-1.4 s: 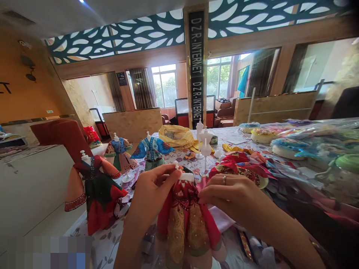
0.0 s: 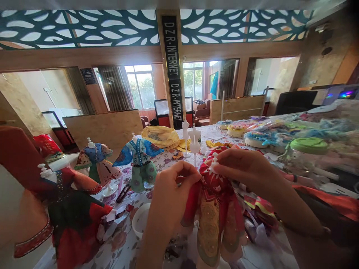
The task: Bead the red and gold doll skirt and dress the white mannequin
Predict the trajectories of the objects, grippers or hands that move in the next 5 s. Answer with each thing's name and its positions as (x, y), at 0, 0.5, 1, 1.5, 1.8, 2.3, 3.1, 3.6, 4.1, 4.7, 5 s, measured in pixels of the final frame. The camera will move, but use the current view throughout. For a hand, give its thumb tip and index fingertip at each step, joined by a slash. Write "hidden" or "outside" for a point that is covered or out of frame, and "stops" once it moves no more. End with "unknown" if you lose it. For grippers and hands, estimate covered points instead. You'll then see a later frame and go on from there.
red and gold doll skirt: (216, 214) (217, 225) (218, 235) (226, 222) (233, 222) (234, 216) (242, 226) (245, 225) (229, 221) (219, 227) (221, 227)
white doll mannequin: (215, 167) (217, 175) (214, 182) (211, 170) (219, 168) (222, 166) (225, 177) (225, 179) (207, 173) (199, 173) (202, 174)
left hand: (199, 175)/(200, 180) (197, 182)/(198, 187) (193, 196)/(197, 203) (210, 183)/(212, 171) (212, 172)/(222, 175) (203, 169)/(211, 175) (206, 186)/(217, 196) (216, 189)/(210, 181) (211, 173)/(202, 169) (202, 165)/(195, 165) (203, 166)/(196, 163)
right hand: (212, 167)/(216, 167) (214, 176)/(217, 173) (212, 179)/(212, 177) (211, 168)/(210, 164) (216, 164)/(219, 172) (221, 165)/(224, 172) (222, 164)/(226, 172) (220, 169)/(224, 176) (215, 173)/(223, 181) (216, 191)/(221, 202) (218, 194)/(223, 203)

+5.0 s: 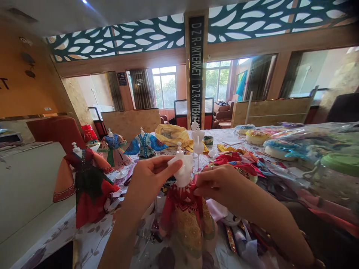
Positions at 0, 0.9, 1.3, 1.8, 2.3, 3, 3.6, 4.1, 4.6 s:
red and gold doll skirt: (188, 218) (191, 223) (190, 224) (192, 215) (199, 236) (192, 246) (193, 249) (199, 246) (199, 245)
white doll mannequin: (183, 169) (192, 173) (188, 173) (190, 159) (192, 171) (194, 185) stops
left hand: (182, 161)/(181, 159) (193, 175)/(192, 165) (185, 197)/(190, 166) (187, 177)/(187, 160) (188, 192)/(192, 184) (187, 207)/(191, 195) (182, 204)/(181, 195) (184, 199)/(183, 194) (186, 203)/(186, 199)

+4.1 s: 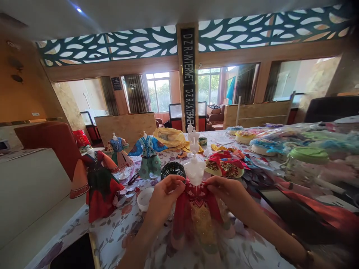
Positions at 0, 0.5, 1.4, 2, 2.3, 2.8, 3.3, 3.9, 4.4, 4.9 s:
left hand: (186, 183)/(185, 181) (188, 186)/(188, 184) (187, 186)/(184, 182) (187, 202)/(183, 190) (185, 202)/(183, 193) (191, 207)/(186, 198) (187, 204)/(185, 202) (187, 210)/(186, 206) (187, 222)/(188, 216) (189, 232)/(189, 222)
right hand: (208, 185)/(204, 189) (208, 180)/(205, 185) (207, 185)/(205, 188) (208, 198)/(210, 191) (211, 196)/(212, 190) (208, 199)/(207, 193) (209, 197)/(208, 198) (211, 199)/(207, 201) (217, 218)/(216, 212) (218, 229)/(210, 213)

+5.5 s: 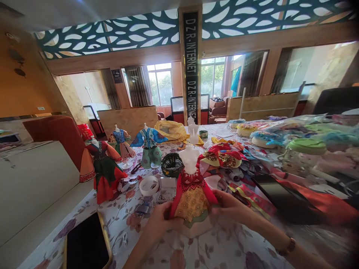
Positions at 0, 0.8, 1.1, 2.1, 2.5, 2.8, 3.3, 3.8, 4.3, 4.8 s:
left hand: (185, 222)/(185, 208) (187, 222)/(187, 209) (185, 225)/(187, 221) (181, 222)/(184, 214) (175, 215)/(178, 210) (179, 182)/(177, 180) (186, 172)/(185, 173) (183, 169)/(184, 172) (181, 168)/(185, 172) (180, 167)/(184, 171)
right hand: (212, 211)/(204, 197) (209, 210)/(203, 198) (211, 215)/(205, 205) unknown

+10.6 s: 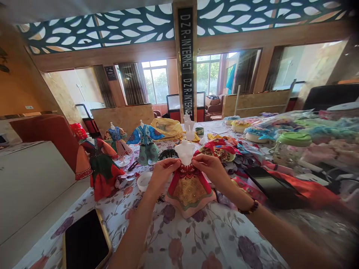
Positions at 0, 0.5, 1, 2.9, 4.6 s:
pink fabric band with yellow-green edge: (247, 188) (247, 188) (247, 188) (198, 224) (202, 229)
left hand: (182, 162)/(181, 162) (182, 162)/(181, 161) (169, 169)/(167, 167) unknown
right hand: (192, 162)/(190, 162) (193, 162)/(189, 161) (227, 169)/(225, 169) (208, 225)/(186, 219) unknown

